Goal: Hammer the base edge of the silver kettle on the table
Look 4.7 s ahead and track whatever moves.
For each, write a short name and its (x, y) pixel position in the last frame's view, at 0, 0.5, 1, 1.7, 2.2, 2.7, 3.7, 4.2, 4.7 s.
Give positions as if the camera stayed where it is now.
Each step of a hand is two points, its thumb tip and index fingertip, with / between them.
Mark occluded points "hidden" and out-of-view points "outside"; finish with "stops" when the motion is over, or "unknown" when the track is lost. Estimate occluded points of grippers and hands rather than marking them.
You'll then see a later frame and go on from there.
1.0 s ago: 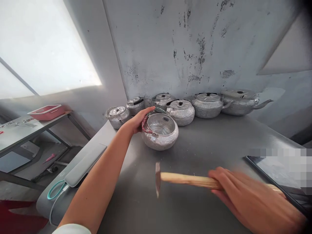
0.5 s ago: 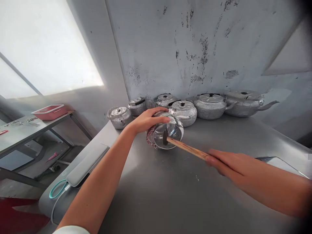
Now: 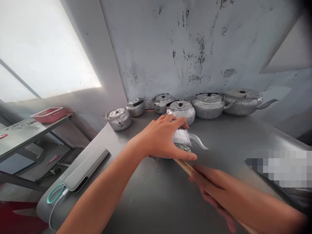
wooden-handled hammer: (195, 174) (196, 180) (192, 183) (192, 181) (192, 178) (193, 177) (187, 179) stops
left hand: (196, 158)/(188, 132) (202, 159)/(192, 123) (201, 162)/(188, 125) stops
right hand: (193, 182)/(205, 197) (194, 181)/(189, 189) (185, 173)/(181, 186) (183, 169)/(182, 183) (185, 171)/(183, 187) (185, 170)/(183, 185) (186, 174)/(185, 190) (186, 177)/(180, 184) (181, 177)/(181, 195)

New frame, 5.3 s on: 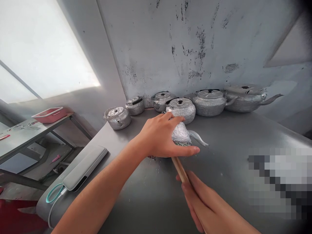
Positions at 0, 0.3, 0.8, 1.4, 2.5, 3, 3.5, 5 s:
left hand: (199, 153)/(185, 121) (200, 152)/(186, 121) (200, 152)/(186, 121) (197, 154)/(188, 122) (192, 140)/(187, 122) (201, 159)/(191, 123) (200, 155)/(191, 125) (197, 150)/(189, 124)
right hand: (179, 178)/(181, 192) (178, 175)/(181, 193) (179, 173)/(178, 192) (178, 172)/(177, 191) (182, 169)/(185, 194) (181, 173)/(180, 194) (175, 171)/(174, 186) (179, 169)/(177, 188)

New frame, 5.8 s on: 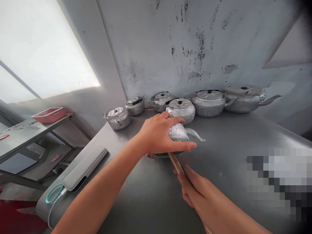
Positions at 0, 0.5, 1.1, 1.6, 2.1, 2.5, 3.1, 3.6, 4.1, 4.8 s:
wooden-handled hammer: (181, 173) (180, 173) (185, 174) (185, 175) (182, 175) (185, 174) (184, 177) (185, 176) (184, 180) (179, 183)
left hand: (196, 147)/(186, 122) (195, 146)/(185, 122) (198, 152)/(189, 125) (198, 152)/(189, 125) (198, 152)/(189, 125) (199, 152)/(189, 124) (199, 156)/(192, 126) (199, 155)/(192, 127) (196, 154)/(190, 126) (183, 161)/(186, 124)
right hand: (179, 171)/(178, 185) (178, 173)/(177, 184) (177, 172)/(179, 189) (176, 174)/(179, 191) (176, 173)/(180, 190) (182, 171)/(181, 191) (181, 173)/(179, 189) (181, 171)/(181, 189) (180, 180)/(177, 188) (173, 177)/(174, 198)

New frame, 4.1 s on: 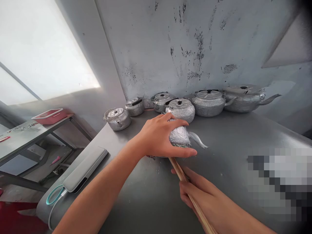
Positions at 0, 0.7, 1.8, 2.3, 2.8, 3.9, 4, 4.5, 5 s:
wooden-handled hammer: (184, 181) (179, 184) hidden hidden (183, 182) (190, 180) (190, 179) (189, 177) (186, 178)
left hand: (196, 154)/(190, 126) (182, 161)/(186, 125) (190, 157)/(187, 124) (193, 157)/(188, 125) (193, 159)/(189, 125) (204, 158)/(192, 123) (203, 158)/(190, 122) (198, 159)/(187, 124) (201, 154)/(186, 124)
right hand: (180, 180)/(177, 189) (173, 178)/(174, 199) unknown

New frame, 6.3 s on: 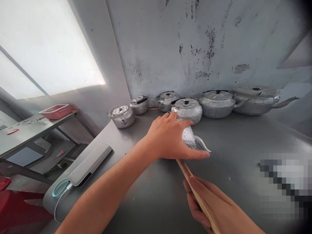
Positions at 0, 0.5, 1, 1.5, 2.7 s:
wooden-handled hammer: (191, 179) (194, 179) (195, 179) (190, 179) (201, 177)
right hand: (189, 173)/(188, 199) (191, 171)/(187, 196) (191, 171)/(186, 194) (182, 180)/(189, 199) (196, 172)/(187, 169)

